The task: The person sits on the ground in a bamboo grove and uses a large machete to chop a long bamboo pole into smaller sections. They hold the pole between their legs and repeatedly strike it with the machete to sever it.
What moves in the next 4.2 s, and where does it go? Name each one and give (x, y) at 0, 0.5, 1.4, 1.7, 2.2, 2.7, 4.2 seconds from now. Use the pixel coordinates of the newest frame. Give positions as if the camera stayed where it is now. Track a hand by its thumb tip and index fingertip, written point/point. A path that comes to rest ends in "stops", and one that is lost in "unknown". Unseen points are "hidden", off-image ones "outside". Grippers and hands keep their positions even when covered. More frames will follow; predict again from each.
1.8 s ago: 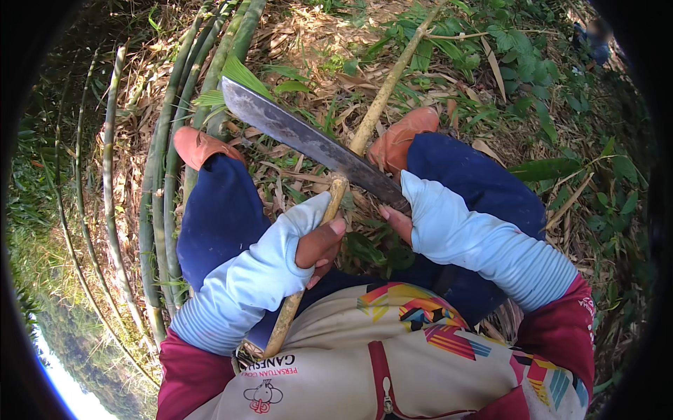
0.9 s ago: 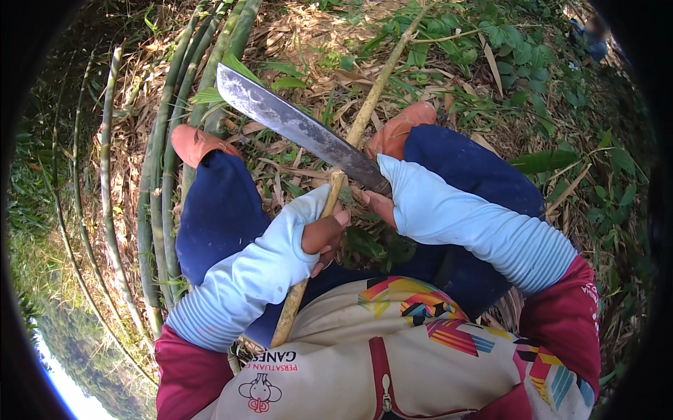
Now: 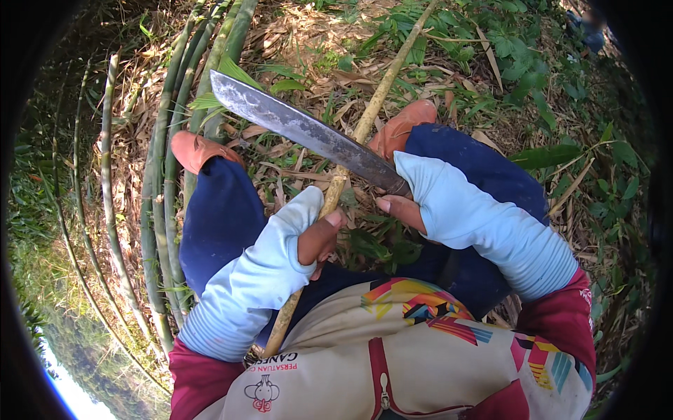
large machete: (322, 141) (326, 145) (312, 145) (316, 152) (307, 157) (334, 130) (360, 141)
left hand: (337, 211)/(337, 221) (326, 191)/(348, 198) (331, 204)/(341, 216) (335, 209)/(334, 215) (331, 225)/(335, 217) (347, 205)/(347, 208) (328, 211)/(304, 199)
right hand: (383, 204)/(395, 187) (386, 210)/(393, 193) (386, 213)/(405, 198) (394, 213)/(405, 196) (379, 205)/(389, 191) (365, 179)/(368, 177) (393, 227)/(393, 194)

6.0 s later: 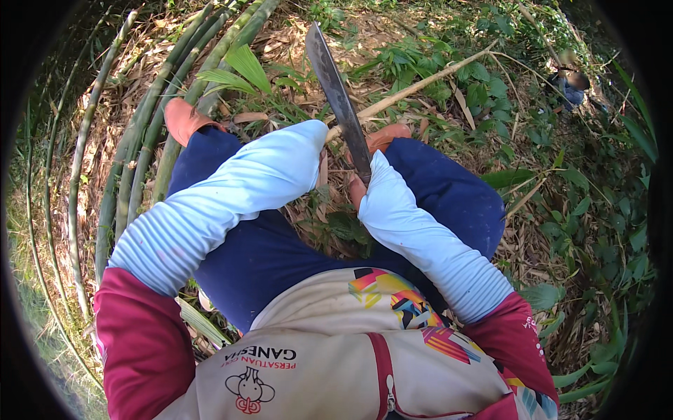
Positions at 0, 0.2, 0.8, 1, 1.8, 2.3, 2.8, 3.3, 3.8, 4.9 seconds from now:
large machete: (346, 115) (329, 106) (413, 120) (403, 120) (382, 118) (398, 112) (367, 127) (354, 119) (350, 125) (334, 95)
thin yellowish bamboo pole: (333, 133) (332, 140) (334, 114) (350, 101) (329, 106) (328, 91) (334, 119) (323, 100) (320, 102) (321, 110)
left hand: (314, 159)/(309, 159) (316, 160)/(311, 157) (338, 126)/(322, 113) (346, 115)/(320, 114) (317, 113)/(314, 137) (326, 115)/(300, 114) (331, 133)/(309, 138) (319, 110)/(311, 128) (317, 106)/(308, 127) (318, 128)/(309, 125)
right hand: (354, 180)/(366, 156) (349, 164)/(356, 149) (390, 164)/(396, 159) (383, 172)/(386, 163) (369, 189)/(375, 175) (380, 211)/(387, 175) (372, 207)/(376, 178) (363, 189)/(370, 166) (362, 190)/(366, 178) (350, 151)/(356, 145)

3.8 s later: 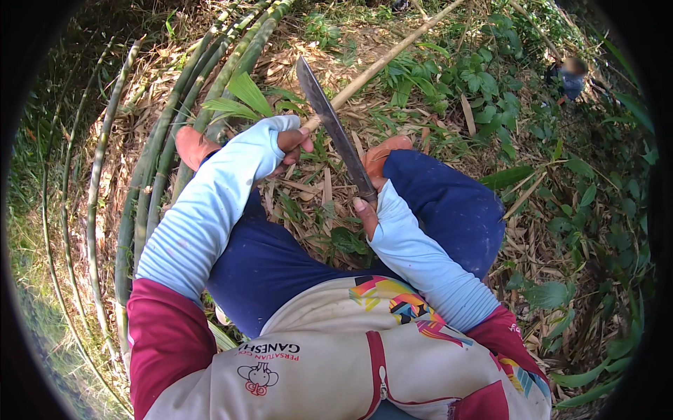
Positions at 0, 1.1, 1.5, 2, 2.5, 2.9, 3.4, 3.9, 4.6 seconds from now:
large machete: (343, 143) (327, 116) (356, 116) (344, 135) (353, 140) (357, 142) (358, 146) (347, 131) (334, 149)
thin yellowish bamboo pole: (312, 124) (315, 131) (313, 126) (319, 133) (326, 140) (327, 141) (335, 145) (333, 143) (331, 126)
left hand: (310, 129)/(304, 148) (313, 148)/(307, 145) (309, 134)/(308, 149) (313, 144)/(299, 148) (319, 155)/(304, 152) (319, 156)/(305, 153) (316, 161)/(301, 163) (320, 160)/(309, 161) (318, 141)/(311, 137)
right hand: (359, 203)/(362, 191) (345, 167)/(352, 161) (370, 168)/(369, 167) (368, 198)/(371, 198) (376, 205)/(374, 197) (379, 208)/(377, 201) (372, 213)/(378, 200) (359, 185)/(363, 174) (378, 218)/(371, 183)

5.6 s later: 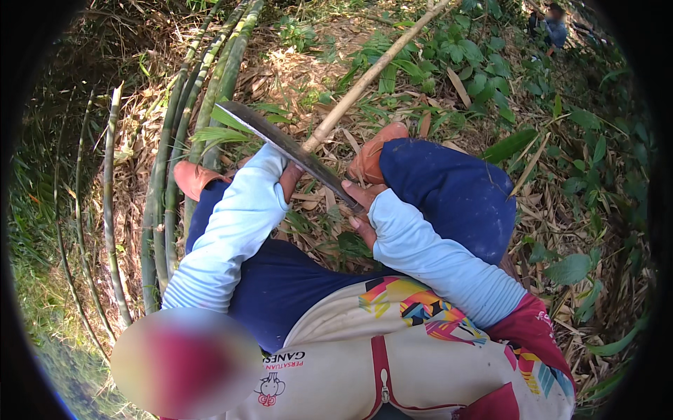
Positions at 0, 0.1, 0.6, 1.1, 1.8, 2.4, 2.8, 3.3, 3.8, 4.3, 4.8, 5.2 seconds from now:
large machete: (302, 157) (302, 158) (301, 157) (282, 136) (268, 133) (269, 140) (269, 141) (256, 133) (284, 102) (257, 136) stops
thin yellowish bamboo pole: (311, 144) (311, 143) (315, 146) (304, 132) (285, 130) (288, 131) (289, 134) (282, 125) (280, 140) (284, 132) stops
left hand: (299, 169)/(299, 155) (301, 168)/(300, 156) (299, 169)/(294, 159) (286, 160)/(288, 150) (275, 156)/(267, 154) (276, 155)/(276, 143) (279, 161)/(276, 148) (276, 152)/(270, 148) (279, 155)/(268, 159) (275, 151)/(274, 152) (278, 148)/(278, 159) (275, 151)/(277, 163)
right hand: (355, 221)/(345, 181) (355, 222)/(347, 179) (355, 213)/(356, 195) (337, 184)/(340, 173) (326, 182)/(335, 173) (328, 183)/(330, 178) (330, 183)/(332, 179) (319, 167)/(315, 158) (318, 162)/(328, 152) (315, 177)/(321, 168) stops

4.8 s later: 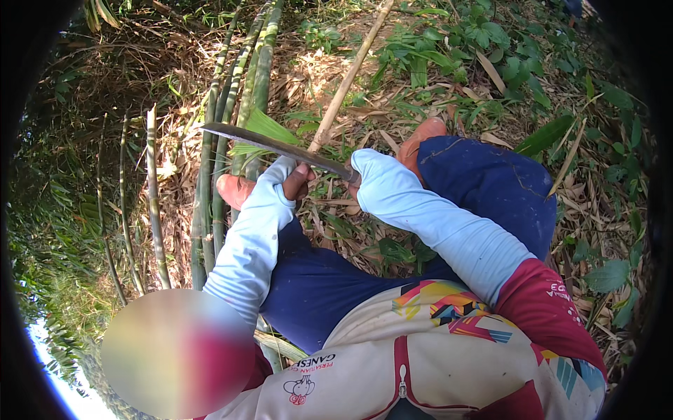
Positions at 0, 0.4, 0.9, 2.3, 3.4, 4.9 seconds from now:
large machete: (291, 151) (289, 155) (293, 151) (285, 138) (300, 102) (287, 112)
thin yellowish bamboo pole: (316, 145) (314, 148) (316, 146) (307, 139) (268, 166) (182, 180)
left hand: (308, 163)/(311, 172) (306, 165)/(310, 176) (307, 164)/(310, 172) (301, 172)/(296, 169) (263, 191)/(256, 193) (177, 190)/(191, 212)
right hand: (351, 189)/(352, 178) (351, 188)/(353, 176) (350, 184)/(355, 175) (338, 185)/(343, 173) (336, 177)/(349, 166) (333, 194)/(343, 177)

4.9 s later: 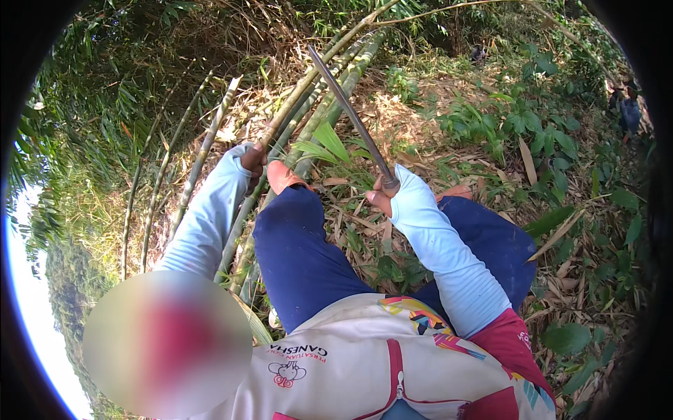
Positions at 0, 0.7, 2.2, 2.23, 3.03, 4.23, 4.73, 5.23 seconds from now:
large machete: (361, 128) (456, 156) (373, 196) (373, 196) (375, 198) (377, 192) (370, 183) (381, 183)
thin yellowish bamboo pole: (268, 136) (399, 207) (365, 215) stops
left hand: (262, 140)/(261, 161) (387, 209)/(381, 232) (356, 222)/(347, 224) (357, 221)/(349, 225) (363, 215)/(354, 233) (359, 221)/(359, 213) (358, 221)/(356, 215) (363, 220)/(359, 220)
right hand: (367, 197)/(378, 189) (423, 184)/(425, 177) (376, 244)/(383, 238) (377, 245)/(384, 238) (383, 238)/(383, 233) (381, 237)/(397, 231) (373, 222)/(383, 213) (379, 220)/(384, 222)

